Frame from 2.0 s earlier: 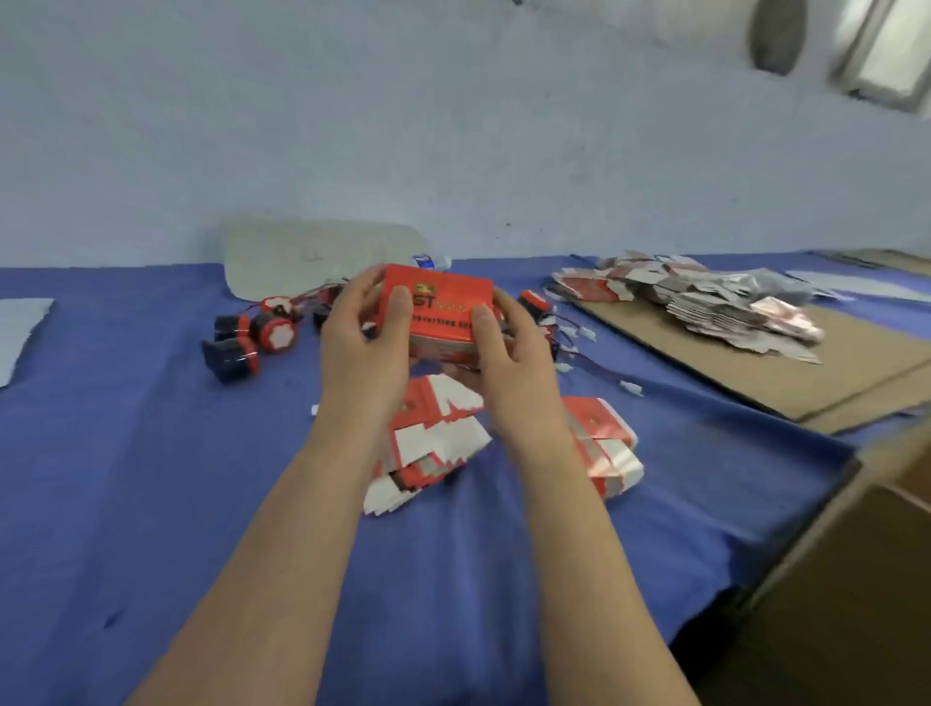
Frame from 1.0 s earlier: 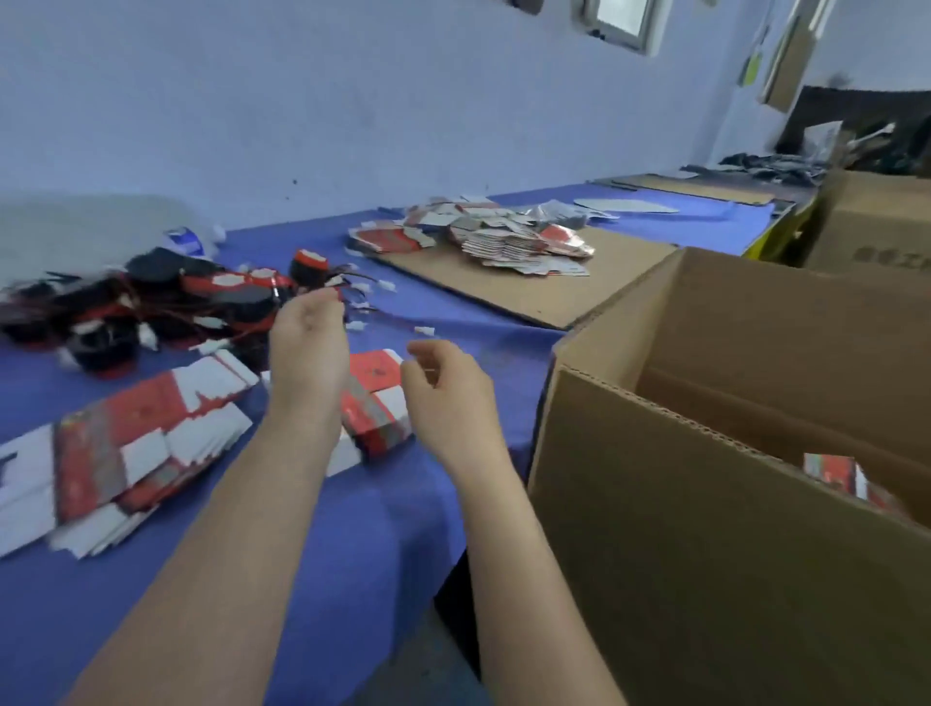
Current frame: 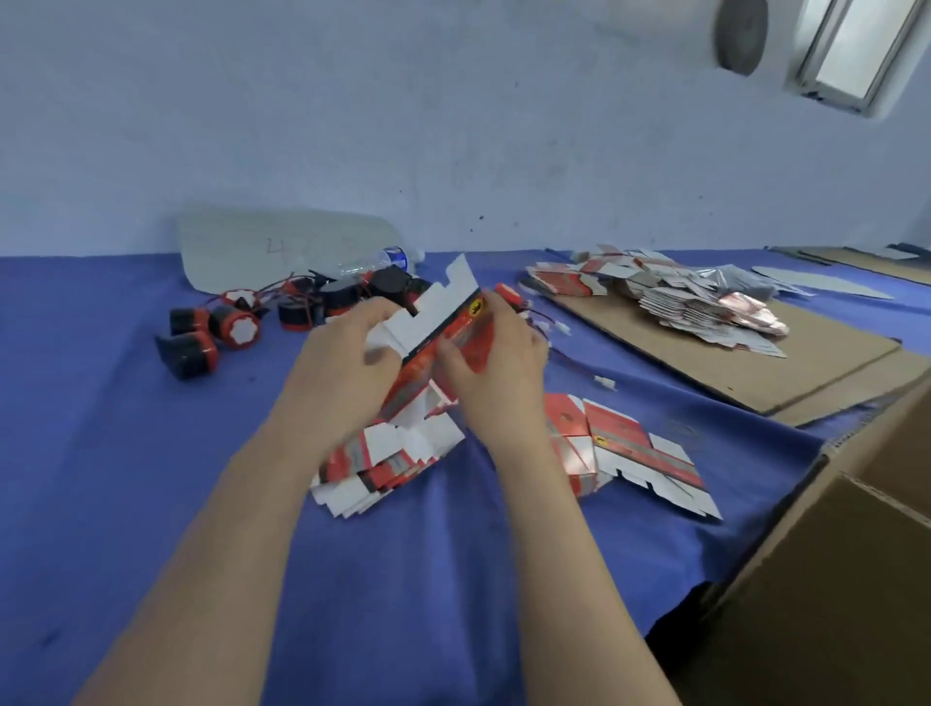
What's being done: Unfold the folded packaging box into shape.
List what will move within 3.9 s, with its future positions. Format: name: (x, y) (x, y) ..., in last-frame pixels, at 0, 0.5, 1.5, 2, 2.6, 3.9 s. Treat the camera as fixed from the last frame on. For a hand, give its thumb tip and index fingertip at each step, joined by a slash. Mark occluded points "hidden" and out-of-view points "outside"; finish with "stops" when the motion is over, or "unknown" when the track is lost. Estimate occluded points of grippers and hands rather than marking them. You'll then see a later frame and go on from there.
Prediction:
red and white folding packaging box: (433, 332) (209, 400) (243, 420) (249, 430) (248, 457) (294, 485)
left hand: (395, 342)/(424, 316) (90, 376)/(84, 381) (89, 392)/(92, 396) (149, 397)/(173, 403) (86, 391)/(113, 426) (120, 405)/(161, 393)
right hand: (454, 341)/(494, 289) (207, 380)/(212, 341) (202, 381)/(190, 364) (210, 396)/(192, 396) (169, 397)/(169, 402) (192, 463)/(217, 448)

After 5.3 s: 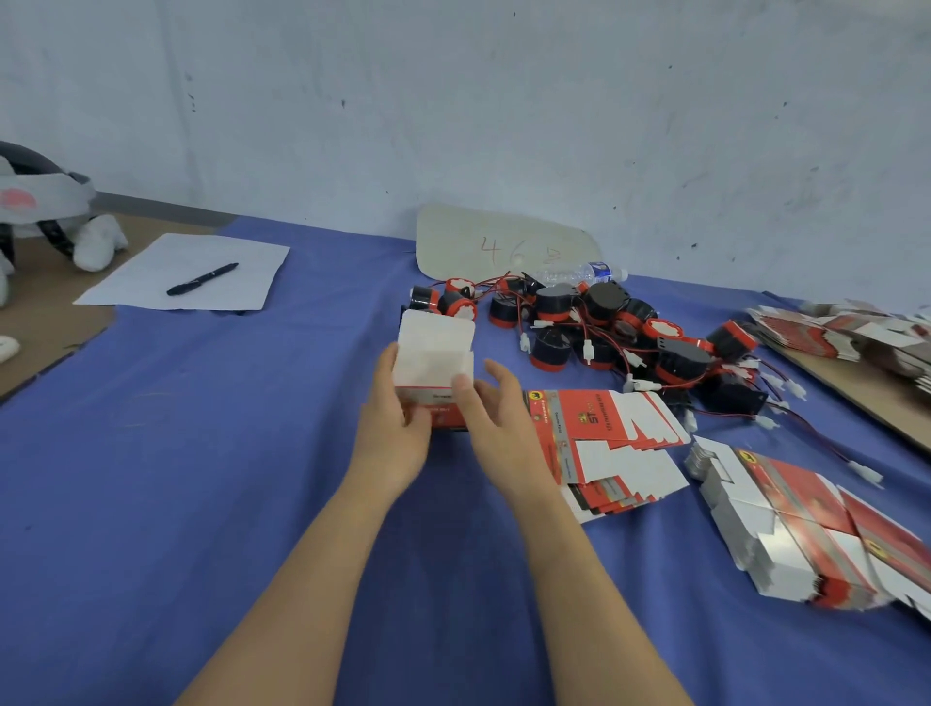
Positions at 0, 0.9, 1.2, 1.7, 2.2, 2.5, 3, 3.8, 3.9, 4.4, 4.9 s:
red and white folding packaging box: (435, 386) (450, 416) (457, 435) (462, 441) (485, 396) (447, 397) (458, 392) (465, 388) (465, 384) (456, 390) (480, 381)
left hand: (415, 394)/(405, 345) (418, 402)/(428, 366) (439, 385)/(452, 371) (440, 372)/(446, 384) (418, 344)/(453, 361) (402, 336)/(456, 345) (433, 351)/(438, 329) (409, 371)/(428, 370) (402, 368)/(432, 368) (374, 365)/(418, 377) (425, 372)/(444, 365)
right hand: (456, 383)/(473, 356) (467, 393)/(479, 372) (507, 352)/(470, 388) (485, 371)/(478, 383) (537, 360)/(529, 361) (482, 401)/(471, 400) (487, 357)/(460, 377) (531, 371)/(507, 377) (515, 377)/(498, 371) (530, 353)/(484, 377) (524, 376)/(502, 380)

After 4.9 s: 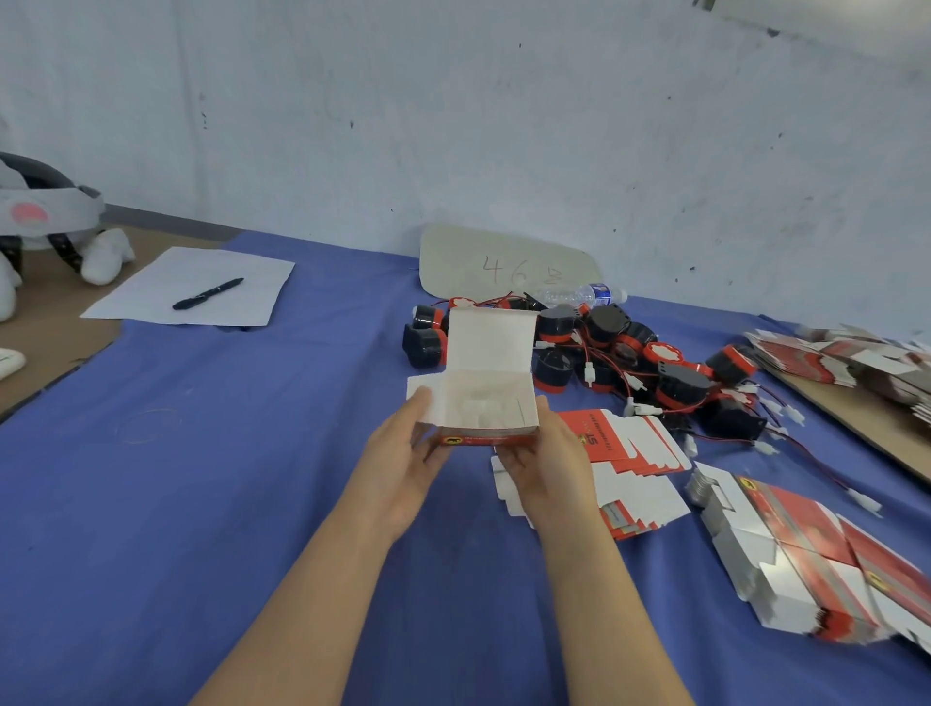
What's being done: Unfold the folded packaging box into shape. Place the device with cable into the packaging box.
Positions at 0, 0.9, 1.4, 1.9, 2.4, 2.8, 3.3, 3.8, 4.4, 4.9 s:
red and white folding packaging box: (484, 403) (446, 403) (439, 457) (444, 441) (444, 441) (444, 441) (421, 419) (436, 429) (432, 440) (453, 447)
black and red device with cable: (423, 345) (423, 345) (423, 345) (424, 341) (417, 261) (490, 337) (450, 416) (433, 434) (416, 435) (434, 442)
left hand: (431, 395)/(450, 388) (381, 413)/(397, 437) (379, 318)/(368, 307) (403, 340)/(411, 348) (415, 249)/(415, 263) (457, 299)/(469, 324) (467, 448)/(389, 372) (440, 465)/(411, 429) (421, 415)/(391, 399) (438, 422)/(419, 408)
right hand: (527, 399)/(506, 403) (401, 430)/(390, 397) (426, 415)/(428, 430) (444, 320)/(443, 337) (452, 284)/(423, 258) (462, 361)/(499, 302) (426, 426)/(457, 391) (452, 417)/(445, 410) (491, 402)/(487, 387) (510, 396)/(550, 341)

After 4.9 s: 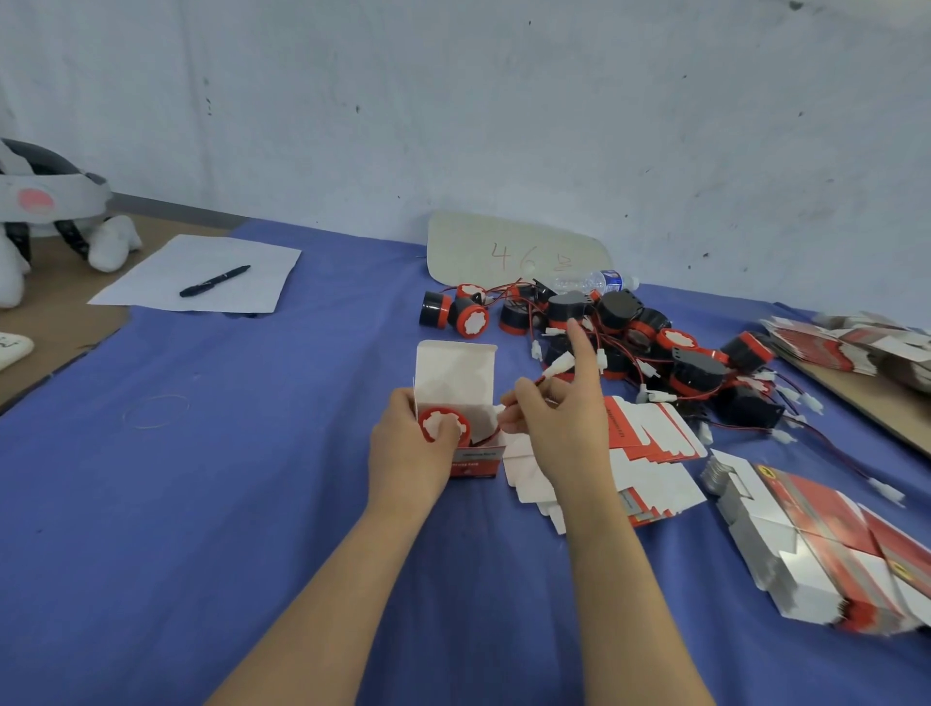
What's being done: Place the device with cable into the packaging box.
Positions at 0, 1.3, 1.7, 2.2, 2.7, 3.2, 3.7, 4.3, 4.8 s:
right hand: (522, 381)/(563, 325) (492, 411)/(491, 404) (494, 392)/(501, 399) (485, 397)/(483, 402) (485, 408)/(478, 419) (503, 404)/(486, 394) (507, 398)/(504, 404) (487, 399)/(482, 407) (517, 388)/(508, 406)

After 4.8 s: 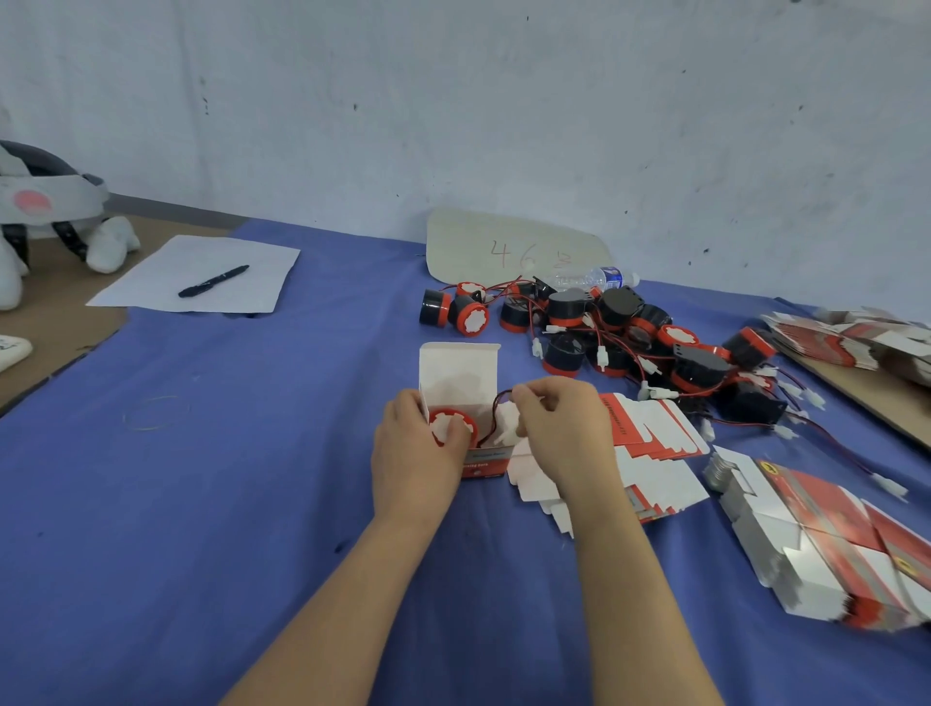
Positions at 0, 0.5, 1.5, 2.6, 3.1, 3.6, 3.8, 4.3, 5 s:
right hand: (518, 385)/(510, 404) (518, 390)/(517, 370) (484, 398)/(478, 385) (553, 417)/(539, 411) (509, 394)/(498, 384) (506, 402)/(506, 410) (501, 409)/(506, 426) (480, 398)/(489, 409) (483, 398)/(483, 406)

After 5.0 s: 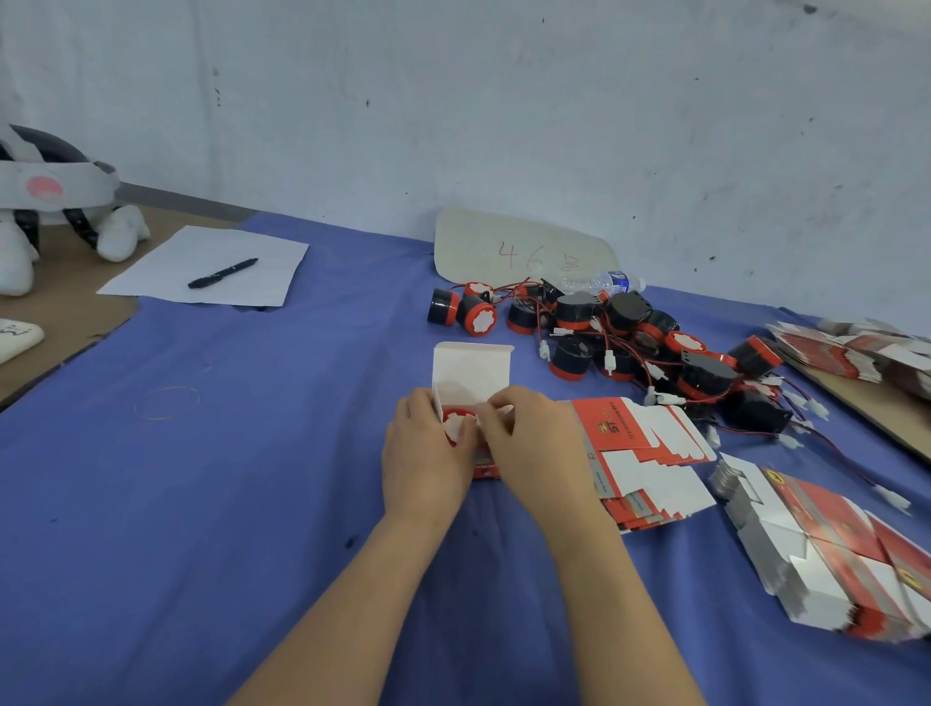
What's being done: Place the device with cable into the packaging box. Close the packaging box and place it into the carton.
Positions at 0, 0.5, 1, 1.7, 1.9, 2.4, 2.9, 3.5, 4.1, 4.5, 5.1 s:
red and white folding packaging box: (473, 432) (476, 435) (478, 436) (471, 434) (473, 436) (483, 433) (491, 438) (494, 440) (484, 432) (476, 429) (480, 408)
black and red device with cable: (458, 426) (462, 428) (463, 429) (461, 426) (463, 430) (485, 430) hidden hidden hidden hidden hidden
left hand: (473, 408)/(443, 402) (465, 412)/(442, 404) (468, 413)/(443, 403) (474, 413)/(438, 411) (472, 417)/(440, 415) (476, 402)/(485, 421) (458, 418)/(456, 383) (484, 433)/(486, 402) (460, 420)/(474, 391) (452, 411)/(428, 381) (463, 400)/(445, 375)
right hand: (492, 399)/(490, 407) (513, 388)/(525, 392) (522, 392)/(531, 396) (495, 409)/(495, 413) (499, 410)/(516, 401) (504, 407)/(514, 401) (506, 423)/(517, 364) (510, 421)/(501, 400) (501, 411)/(489, 394) (492, 420)/(484, 411) (508, 403)/(501, 379)

